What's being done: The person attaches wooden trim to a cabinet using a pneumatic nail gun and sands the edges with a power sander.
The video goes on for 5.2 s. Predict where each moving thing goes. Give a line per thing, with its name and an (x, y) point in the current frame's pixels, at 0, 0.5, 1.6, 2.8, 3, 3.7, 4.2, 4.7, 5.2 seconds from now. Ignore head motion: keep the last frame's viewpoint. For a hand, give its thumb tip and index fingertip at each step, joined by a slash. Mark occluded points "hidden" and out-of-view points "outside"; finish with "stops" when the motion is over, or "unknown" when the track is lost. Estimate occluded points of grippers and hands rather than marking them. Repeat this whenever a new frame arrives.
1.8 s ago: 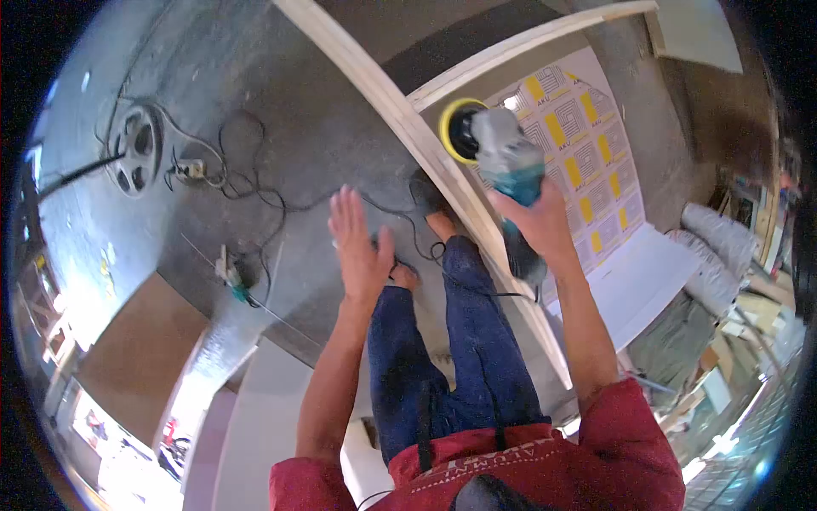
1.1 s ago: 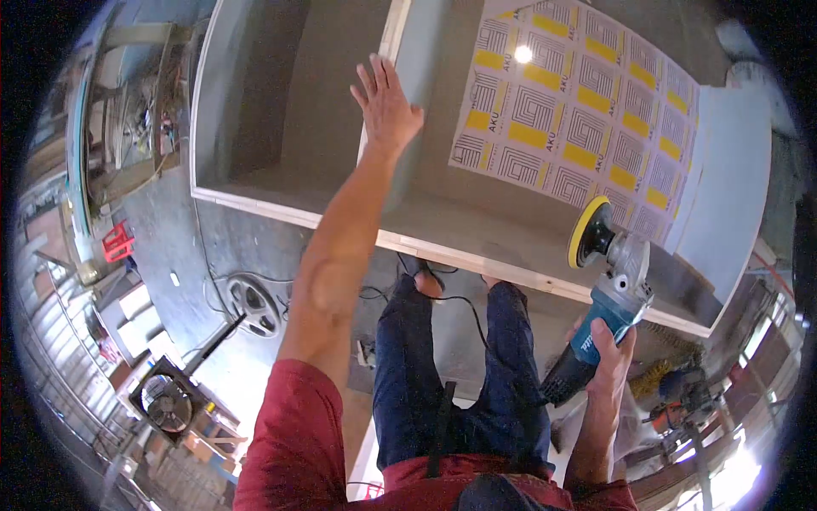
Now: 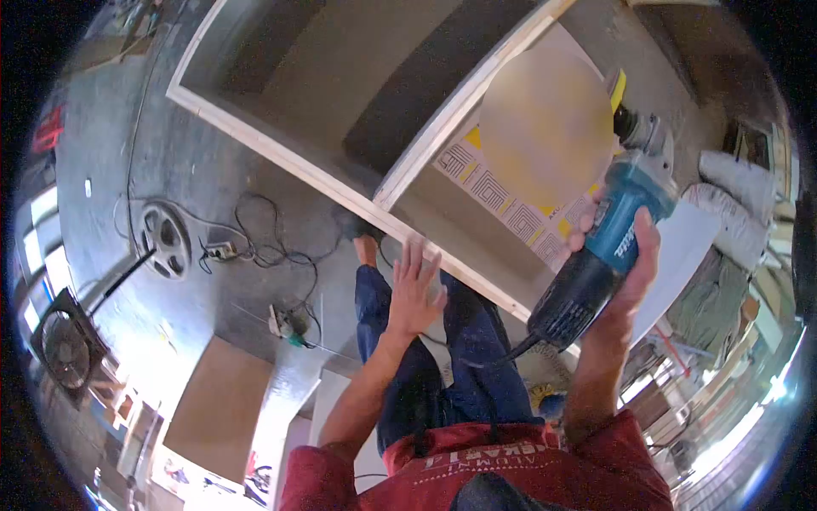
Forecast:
teal power sander with yellow disc: (625, 207) (489, 192) (591, 31) (428, 229) (438, 214) (591, 42) (633, 155) (623, 210) (588, 245)
black sander power cord: (485, 363) (513, 321) (584, 240) (497, 321) (506, 316) (573, 234) (534, 269) (518, 308) (492, 335)
left hand: (444, 293)/(439, 262) (496, 344)/(493, 335) (576, 306)/(579, 272) (485, 363)/(483, 339) (497, 357)/(495, 333) (559, 306)/(561, 268) (468, 158)/(448, 111) (440, 212)/(404, 176) (430, 256)/(391, 223)
right hand: (649, 207)/(601, 191) (473, 205)/(487, 173) (579, 30)/(584, 35) (434, 251)/(440, 218) (442, 237)/(452, 203) (578, 42)/(583, 46) (628, 155)/(622, 150) (622, 212)/(614, 206) (579, 249)/(578, 234)

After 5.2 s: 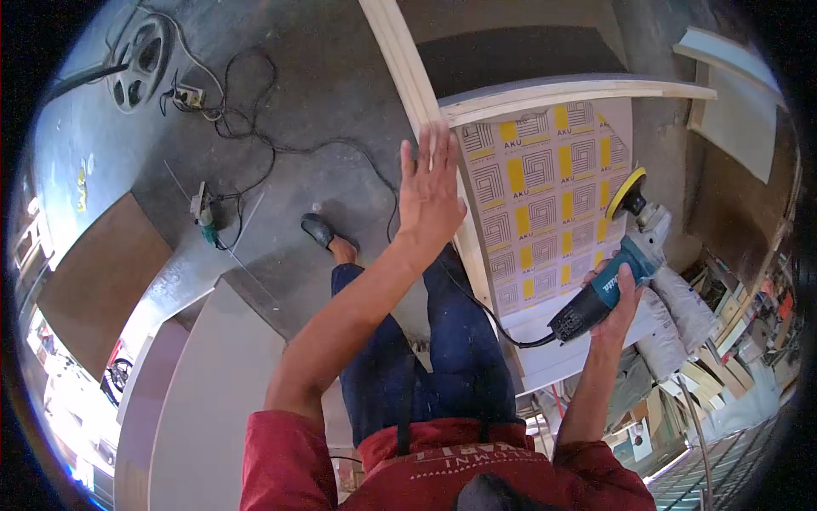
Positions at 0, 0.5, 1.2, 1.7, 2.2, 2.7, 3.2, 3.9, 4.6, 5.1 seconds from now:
teal power sander with yellow disc: (628, 266) (486, 408) hidden hidden hidden hidden hidden hidden hidden hidden
black sander power cord: (488, 313) (353, 414) (221, 508) (145, 494) hidden (129, 395) hidden hidden hidden hidden
left hand: (461, 197)/(452, 137) (391, 460)/(403, 408) outside/(216, 499) (126, 502)/(118, 500) unknown
right hand: (625, 264)/(618, 253) (465, 421)/(464, 397) unknown

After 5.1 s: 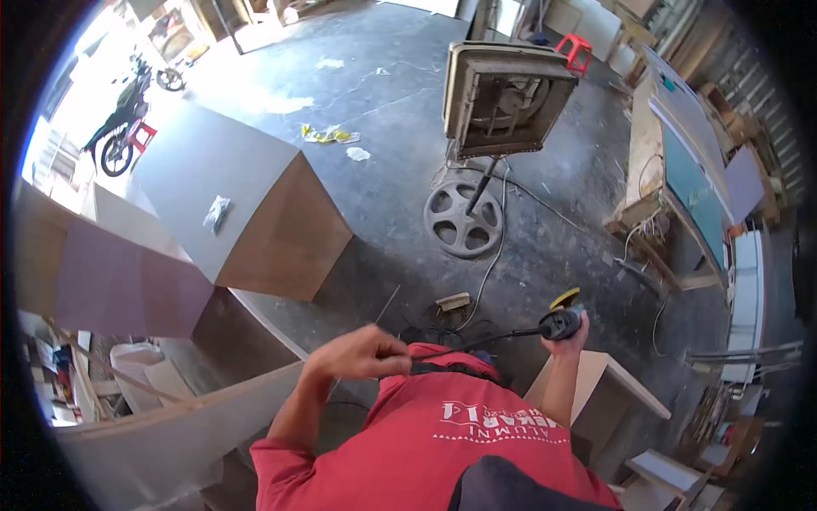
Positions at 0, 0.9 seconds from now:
left hand: (417, 366)/(407, 370) (407, 321)/(410, 327)
right hand: (582, 309)/(566, 306) (532, 369)/(531, 374)

